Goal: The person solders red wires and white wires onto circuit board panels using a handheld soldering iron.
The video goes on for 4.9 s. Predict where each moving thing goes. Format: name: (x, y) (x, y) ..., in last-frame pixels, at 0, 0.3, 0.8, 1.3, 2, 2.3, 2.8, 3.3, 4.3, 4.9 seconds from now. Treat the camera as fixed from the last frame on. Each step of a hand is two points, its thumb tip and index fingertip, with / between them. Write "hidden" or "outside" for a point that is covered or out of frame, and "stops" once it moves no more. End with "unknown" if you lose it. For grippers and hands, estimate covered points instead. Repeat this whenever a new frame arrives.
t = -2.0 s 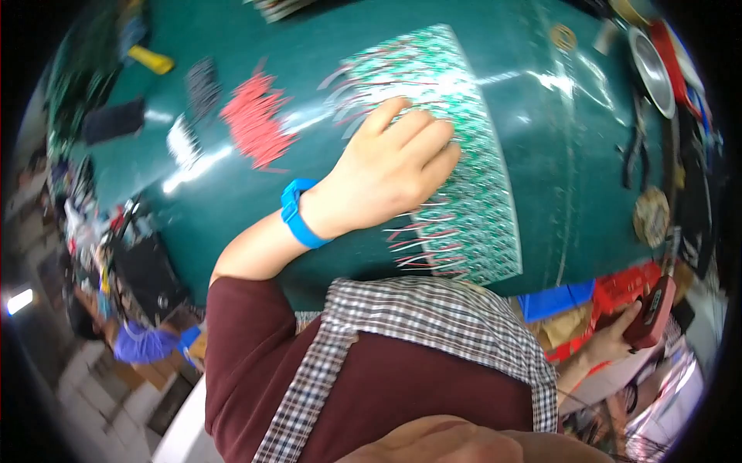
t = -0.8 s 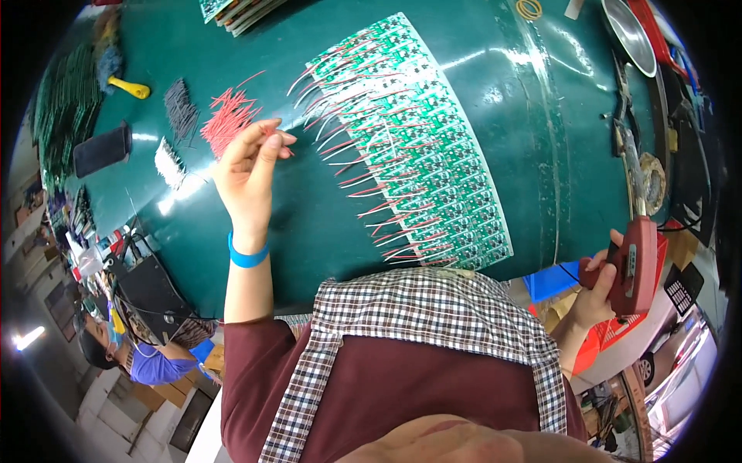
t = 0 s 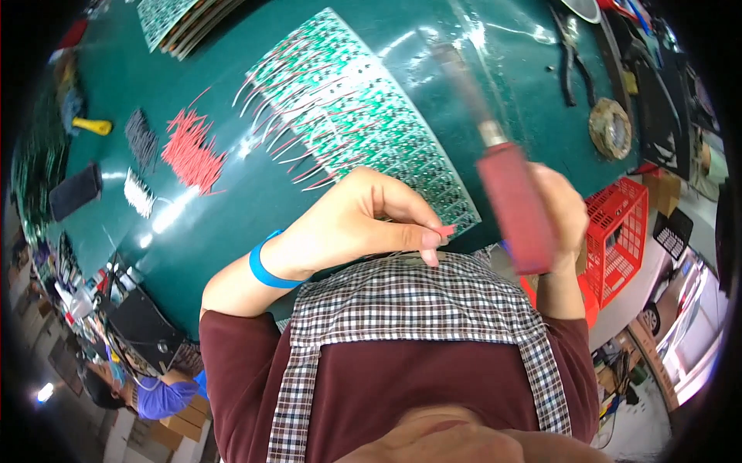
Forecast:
red soldering gun: (507, 179) (556, 203) (527, 214) (521, 218) (532, 223) (524, 228) (534, 230) (524, 238) (532, 245) (521, 248)
small bunch of red wires: (445, 231) (408, 173) hidden hidden hidden hidden hidden hidden hidden hidden
left hand: (425, 236)/(434, 234) (388, 179)/(395, 170) (380, 164)/(390, 143) (380, 164)/(397, 140) (378, 163)/(397, 135) (387, 174)/(406, 154) (386, 174)/(406, 151) (393, 186)/(410, 167) (395, 191)/(416, 172) (397, 194)/(419, 180)
right hand: (517, 204)/(532, 168) (523, 227)/(549, 188) (500, 261)/(516, 196) (494, 262)/(509, 202) (509, 266)/(518, 202) (501, 273)/(511, 211) (509, 274)/(519, 210) (504, 281)/(513, 220) (515, 288)/(522, 224) (501, 289)/(509, 230)

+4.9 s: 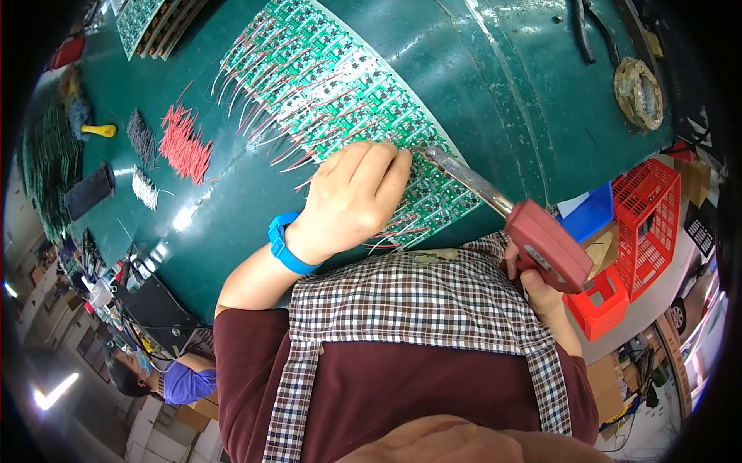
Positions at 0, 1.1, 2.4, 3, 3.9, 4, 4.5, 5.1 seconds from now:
red soldering gun: (538, 229) (534, 229) (557, 206) (564, 207) (569, 210) (567, 210) (569, 207) (569, 204)
small bunch of red wires: hidden hidden hidden hidden (190, 79) (178, 80) (170, 114) (169, 111)
left hand: (386, 172)/(407, 153) (387, 186)/(398, 162) (241, 113)/(240, 108) (215, 120)/(212, 116) (186, 80)/(182, 75) (177, 84)/(175, 80) (165, 117)/(164, 111) (170, 113)/(169, 106)
right hand: (514, 278)/(525, 209) (516, 276)/(523, 207) (544, 253)/(539, 200) (549, 256)/(546, 202) (556, 257)/(555, 200) (553, 257)/(551, 201) (558, 252)/(550, 205) (554, 250)/(553, 200)

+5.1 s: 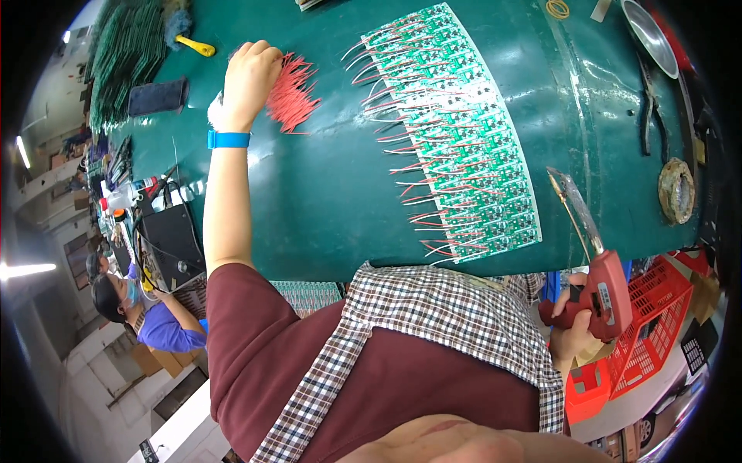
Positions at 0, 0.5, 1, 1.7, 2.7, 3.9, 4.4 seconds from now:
red soldering gun: (606, 279) (608, 280) (606, 279) (600, 258) (592, 227) (577, 300) (575, 301)
small bunch of red wires: (273, 58) (272, 56) (251, 46) (525, 260) (544, 257) hidden hidden
left hand: (276, 60)/(278, 54) (266, 56)/(270, 49) (252, 51)/(255, 43) (507, 255)/(513, 250) (535, 259)/(540, 258) (484, 213)/(508, 197) (483, 217)/(504, 203)
right hand: (586, 313)/(593, 273) (588, 314)/(593, 274) (586, 312)/(591, 273) (566, 280)/(608, 250) (554, 256)/(591, 213) (542, 329)/(571, 280) (542, 332)/(564, 285)

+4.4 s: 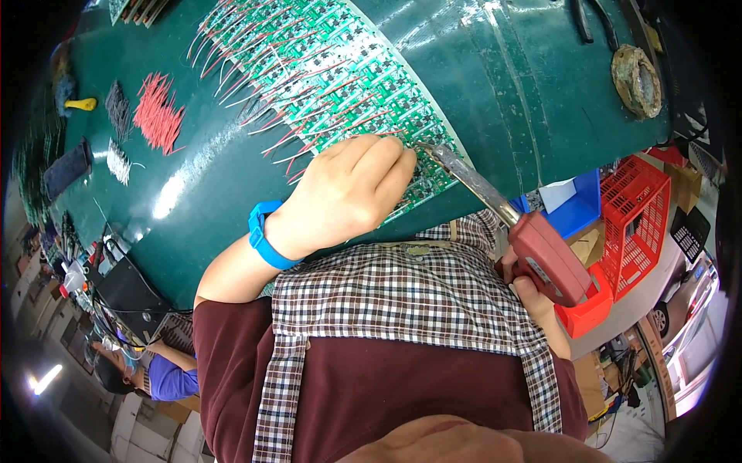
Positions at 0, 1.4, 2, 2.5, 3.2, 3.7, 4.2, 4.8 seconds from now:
red soldering gun: (538, 241) (543, 249) (539, 249) (550, 251) (539, 255) (536, 252) (545, 256) (586, 235)
left hand: (388, 178)/(409, 153) (400, 188)/(417, 167) (402, 188)/(424, 166) (399, 189)/(424, 165) (410, 199)/(427, 180) (410, 198)/(432, 180) (411, 200)/(426, 180) (366, 175)/(382, 156)
right hand: (506, 285)/(521, 223) (517, 291)/(533, 223) (509, 288)/(524, 230) (524, 293)/(539, 225) (516, 296)/(524, 235) (512, 293)/(524, 235) (520, 297)/(530, 233) (567, 274)/(561, 223)

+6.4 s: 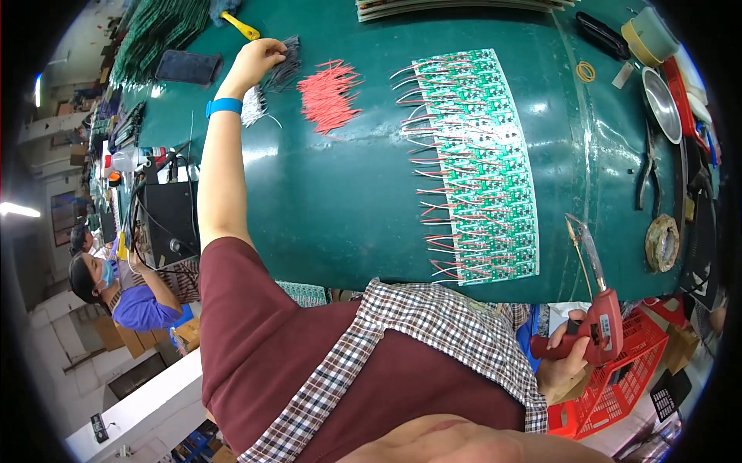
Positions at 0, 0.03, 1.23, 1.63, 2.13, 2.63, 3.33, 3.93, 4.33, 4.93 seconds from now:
red soldering gun: (604, 315) (604, 315) (602, 307) (604, 305) (618, 315) (619, 136) (606, 92) (598, 107) (601, 105) (588, 108)
small bunch of black wires: (286, 50) (286, 49) (280, 44) (279, 37) (338, 128) (490, 155) (460, 49) (481, 61) (478, 56) hidden
left hand: (282, 56)/(282, 48) (281, 55)/(281, 48) (282, 49)/(281, 47) (278, 42)/(280, 39) (336, 132)/(343, 129) (489, 163)/(496, 175) (452, 58)/(462, 50) (462, 63)/(475, 56) (462, 61)/(475, 53) (459, 71)/(477, 59)
right hand: (586, 336)/(587, 312) (587, 335)/(588, 311) (587, 327)/(593, 304) (588, 324)/(584, 303) (597, 331)/(605, 305) (611, 197)/(638, 129) (585, 124)/(595, 92) (591, 134)/(591, 109) (597, 131)/(593, 110) (582, 135)/(581, 114)

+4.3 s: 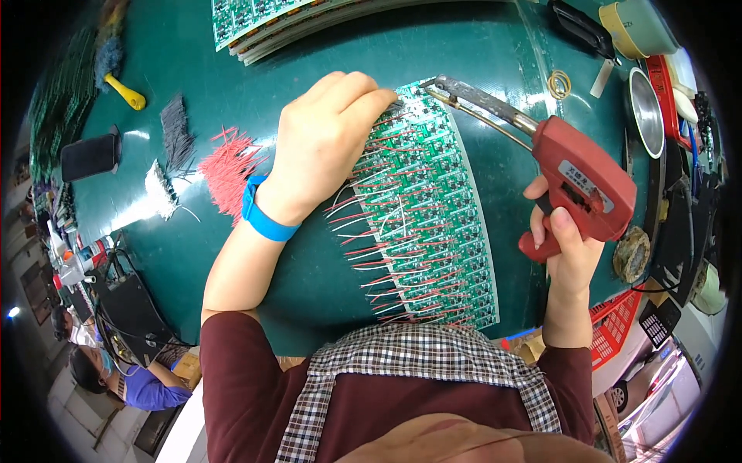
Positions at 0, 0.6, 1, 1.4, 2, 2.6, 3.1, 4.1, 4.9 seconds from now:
red soldering gun: (568, 162) (550, 162) (549, 162) (545, 160) (563, 159) (656, 280) (650, 294) (555, 169) (558, 169)
small bunch of black wires: (395, 103) hidden hidden hidden hidden hidden hidden (416, 104) (410, 102)
left hand: (374, 114)/(391, 100) (373, 124)/(394, 102) (375, 124)/(393, 104) (380, 123)/(390, 102) (380, 123)/(390, 104) (369, 119)/(392, 106) (373, 122)/(389, 109) (385, 130)/(405, 109) (387, 126)/(400, 108)
right hand: (557, 211)/(555, 161) (536, 212)/(538, 163) (538, 209)/(537, 169) (532, 211)/(533, 174) (557, 208)/(555, 155) (651, 305)/(648, 276) (640, 312)/(641, 281) (548, 220)/(545, 168) (546, 219)/(543, 184)

